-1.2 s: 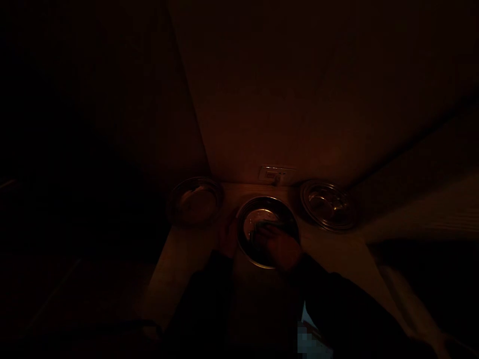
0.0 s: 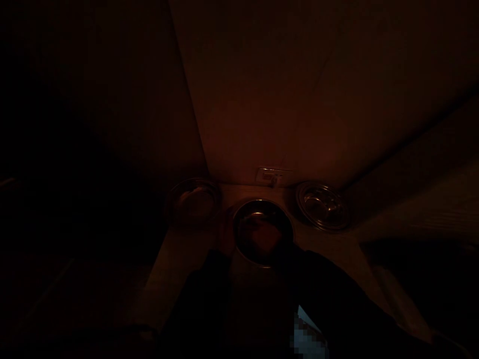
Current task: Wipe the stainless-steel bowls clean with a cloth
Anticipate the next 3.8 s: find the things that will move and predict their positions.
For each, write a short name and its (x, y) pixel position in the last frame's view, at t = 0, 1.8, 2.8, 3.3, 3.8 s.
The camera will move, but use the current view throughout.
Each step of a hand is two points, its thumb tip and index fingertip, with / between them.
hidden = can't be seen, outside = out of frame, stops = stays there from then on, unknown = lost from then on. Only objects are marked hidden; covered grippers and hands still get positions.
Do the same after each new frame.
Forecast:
dark cleaning cloth: (254, 233) (252, 224) (252, 233) (258, 224) hidden
right hand: (248, 238)/(240, 235) (247, 236)/(238, 231) (249, 238)/(241, 236) (256, 224)/(249, 220) unknown

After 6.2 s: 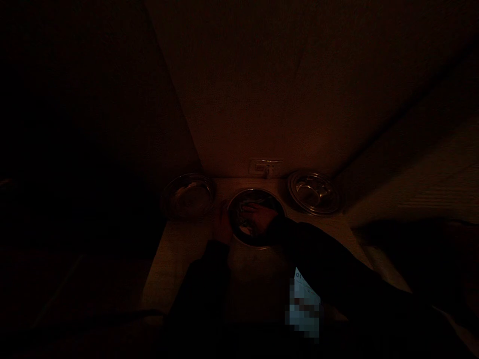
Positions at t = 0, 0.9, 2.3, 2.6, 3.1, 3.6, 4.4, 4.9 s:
dark cleaning cloth: (250, 213) (253, 226) (250, 220) (255, 211) (253, 212) stops
right hand: (251, 229)/(240, 217) (254, 236)/(244, 237) (249, 227)/(239, 220) (249, 220)/(244, 210) (251, 218)/(248, 213) (249, 220)/(243, 212) stops

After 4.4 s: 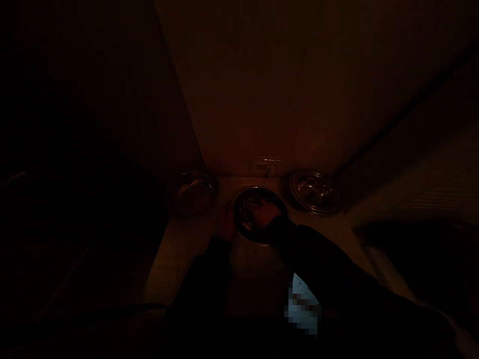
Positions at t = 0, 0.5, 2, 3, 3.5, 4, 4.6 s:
dark cleaning cloth: (254, 209) (253, 212) (256, 211) (257, 212) (259, 213) (256, 213) (256, 220)

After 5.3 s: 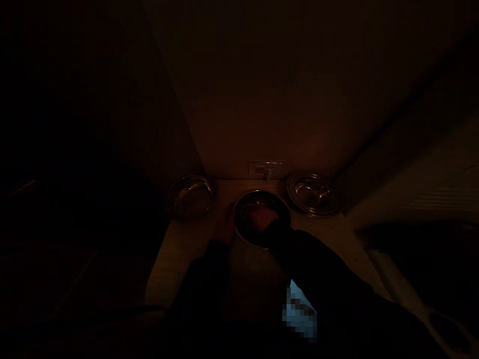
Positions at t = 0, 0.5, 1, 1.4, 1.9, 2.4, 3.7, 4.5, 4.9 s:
dark cleaning cloth: (254, 215) (253, 220) (256, 214) (253, 224) (254, 228) (258, 227) (253, 220) (258, 227) (252, 218)
right hand: (250, 222)/(242, 214) (251, 227)/(240, 220) (252, 223)/(245, 213) (251, 226)/(242, 221) (251, 230)/(241, 228) (251, 231)/(241, 228) (249, 227)/(238, 222) (256, 232)/(245, 230) (248, 223)/(239, 218)

